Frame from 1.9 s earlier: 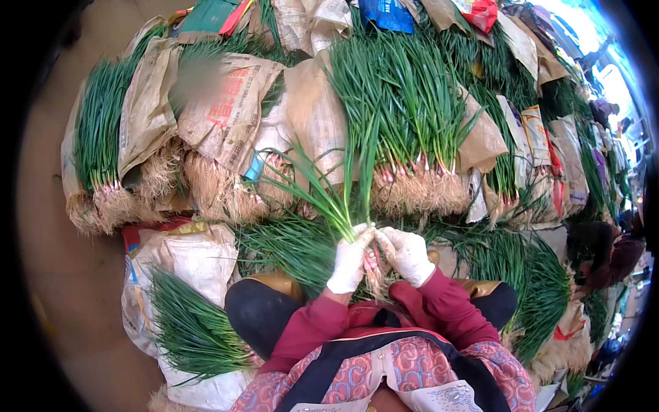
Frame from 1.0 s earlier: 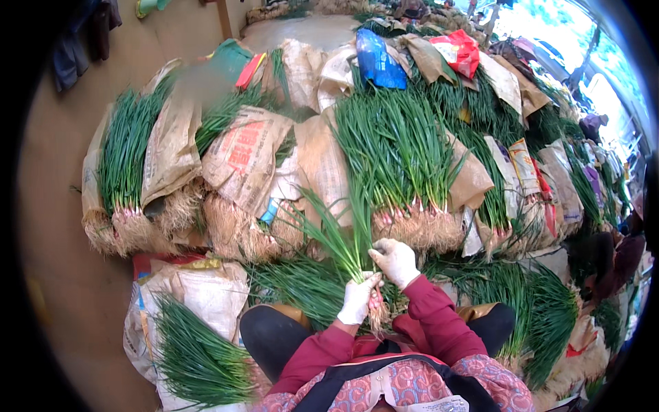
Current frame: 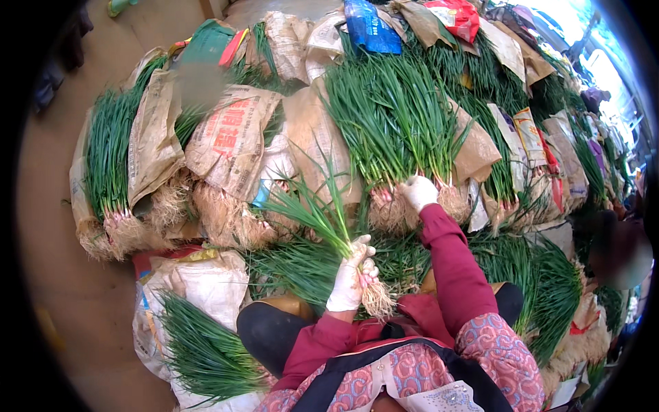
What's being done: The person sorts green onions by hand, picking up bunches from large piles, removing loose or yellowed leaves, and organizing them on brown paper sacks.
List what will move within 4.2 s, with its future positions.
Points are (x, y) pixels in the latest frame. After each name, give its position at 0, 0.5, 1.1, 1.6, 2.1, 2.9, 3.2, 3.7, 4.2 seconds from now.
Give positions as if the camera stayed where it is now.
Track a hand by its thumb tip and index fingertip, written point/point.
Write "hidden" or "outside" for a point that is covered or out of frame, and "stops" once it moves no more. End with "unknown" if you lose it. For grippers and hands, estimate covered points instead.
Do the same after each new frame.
bunch of green onions: (340, 240) (350, 241) (350, 240) (345, 237) (348, 244) (340, 237) (352, 240) (357, 242) (348, 236)
left hand: (361, 247)/(367, 238) (376, 251)/(378, 245) (366, 250)/(373, 248) (372, 250)/(372, 240) (376, 257)/(375, 255) (368, 253)/(365, 235) (380, 253)/(379, 247) (382, 260)/(382, 256) (373, 253)/(374, 239)
right hand: (406, 183)/(410, 187) (389, 257)/(385, 262) (389, 237)/(390, 239) (410, 185)/(413, 183) (373, 234)/(368, 242) (405, 184)/(408, 186) (396, 255)/(396, 257) (386, 240)/(383, 246) (415, 181)/(419, 179)

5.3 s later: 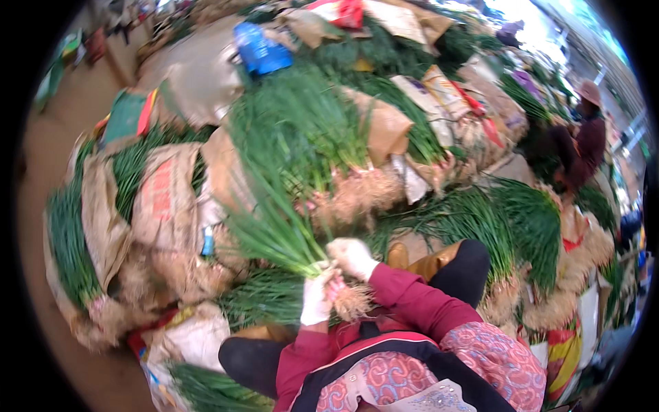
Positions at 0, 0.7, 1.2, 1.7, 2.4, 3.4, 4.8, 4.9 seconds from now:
bunch of green onions: (295, 253) (293, 253) (290, 252) (299, 253) (298, 257) (190, 296) (283, 249) (282, 248)
left hand: (332, 269)/(331, 263) (326, 261)/(322, 247) (325, 258)/(322, 251) (334, 262)/(330, 258) (332, 267)/(329, 262) (230, 322)/(228, 315) (313, 250)/(316, 253) (310, 251)/(312, 259)
right hand: (328, 250)/(334, 255) (357, 168)/(363, 167) (345, 237)/(343, 235) (338, 230)/(333, 242) (327, 246)/(322, 251) (348, 245)/(361, 229) (336, 297)/(336, 309) (336, 312)/(337, 320)

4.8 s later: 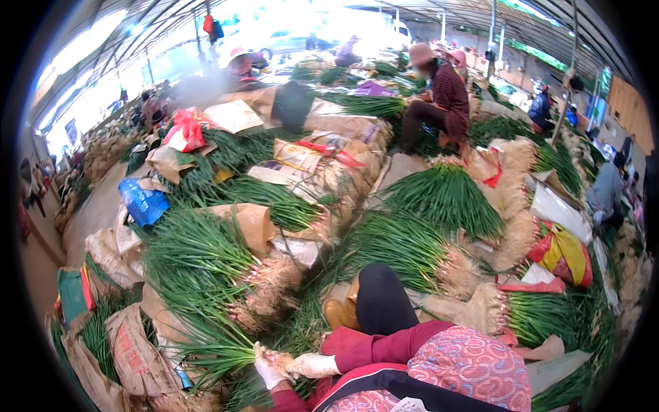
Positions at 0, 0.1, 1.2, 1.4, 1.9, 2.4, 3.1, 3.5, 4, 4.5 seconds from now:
left hand: (254, 346)/(259, 347) (254, 348)/(259, 353) (261, 348)/(254, 337) (257, 349)/(251, 338) (263, 344)/(260, 340) (266, 346)/(264, 344) (251, 353)/(248, 339) (251, 353)/(245, 342) (267, 343)/(266, 342) (267, 344)/(266, 342)
right hand: (285, 371)/(295, 380) (286, 381)/(296, 386) (259, 267)/(263, 265) (249, 265)/(256, 266) (276, 338)/(280, 337) (256, 336)/(265, 335) (245, 275)/(247, 268) (246, 271)/(247, 275) (252, 307)/(256, 310) (259, 325)/(258, 328)

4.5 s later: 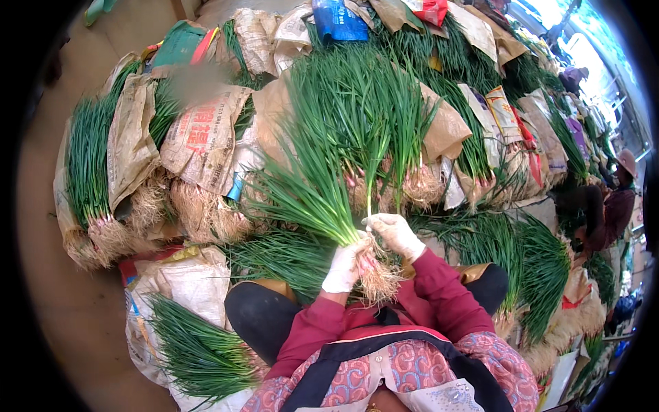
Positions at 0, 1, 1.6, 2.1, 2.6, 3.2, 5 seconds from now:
bunch of green onions: (333, 220) (324, 225) (324, 221) (326, 223) (319, 233) (303, 229) (300, 234)
left hand: (367, 240)/(366, 236) (353, 245)/(347, 231) (359, 242)/(356, 230) (356, 245)/(356, 236) (351, 257)/(349, 249) (327, 253)/(328, 238) (328, 240)/(332, 241)
right hand: (378, 218)/(372, 218) (370, 250)/(373, 247) (389, 221)/(392, 225) (365, 217)/(357, 219) (344, 220)/(349, 218) (369, 242)/(370, 241) (413, 221)/(408, 220)

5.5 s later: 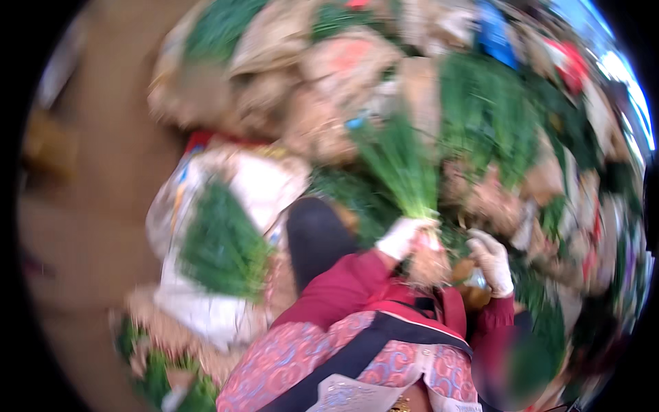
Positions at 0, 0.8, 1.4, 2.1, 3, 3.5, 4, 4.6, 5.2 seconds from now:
bunch of green onions: (414, 196) (415, 206) (404, 202) (433, 196) (440, 204) (434, 204) (440, 202) stops
left hand: (433, 222)/(437, 219) (431, 243)/(433, 237) (425, 233)/(428, 220) (445, 232)/(448, 219) (451, 235)/(456, 226) (445, 239)/(448, 230) (450, 238)/(451, 227) (452, 229)/(456, 219) (451, 234)/(453, 226)
right hand: (470, 245)/(470, 236) (519, 25)/(502, 22) (407, 247)/(400, 243) (501, 190)/(505, 196) (465, 212)/(449, 217) (458, 215)/(456, 224) (469, 214)/(466, 223) (504, 206)/(504, 210) (459, 213)/(452, 220)

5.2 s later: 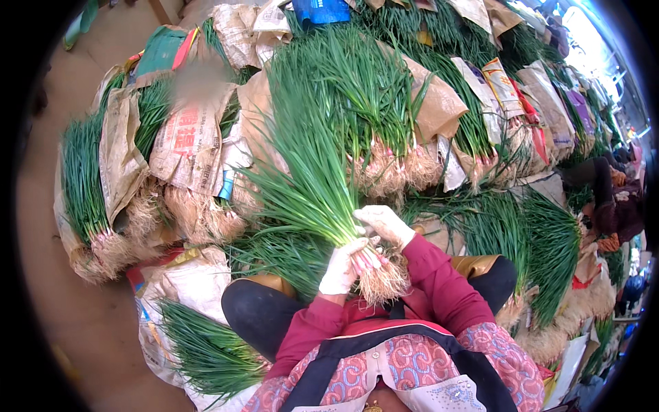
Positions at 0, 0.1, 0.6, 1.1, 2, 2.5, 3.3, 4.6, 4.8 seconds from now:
bunch of green onions: (334, 219) (334, 223) (328, 223) (327, 224) (330, 221) (330, 221) (328, 226) (311, 227) (314, 225)
left hand: (362, 242)/(362, 232) (362, 245)/(363, 234) (356, 246)/(359, 234) (357, 249)/(361, 233) (357, 245)/(360, 221) (360, 242)/(363, 229) (358, 250)/(359, 238) (342, 254)/(343, 237) (343, 254)/(344, 237)
right hand: (360, 215)/(360, 224) (359, 215)/(360, 223) (361, 248)/(362, 254) (359, 216)/(359, 225) (413, 147)/(418, 143) (383, 236)/(383, 233) (370, 207)/(364, 211) (428, 172)/(420, 174) (416, 207)/(419, 202)

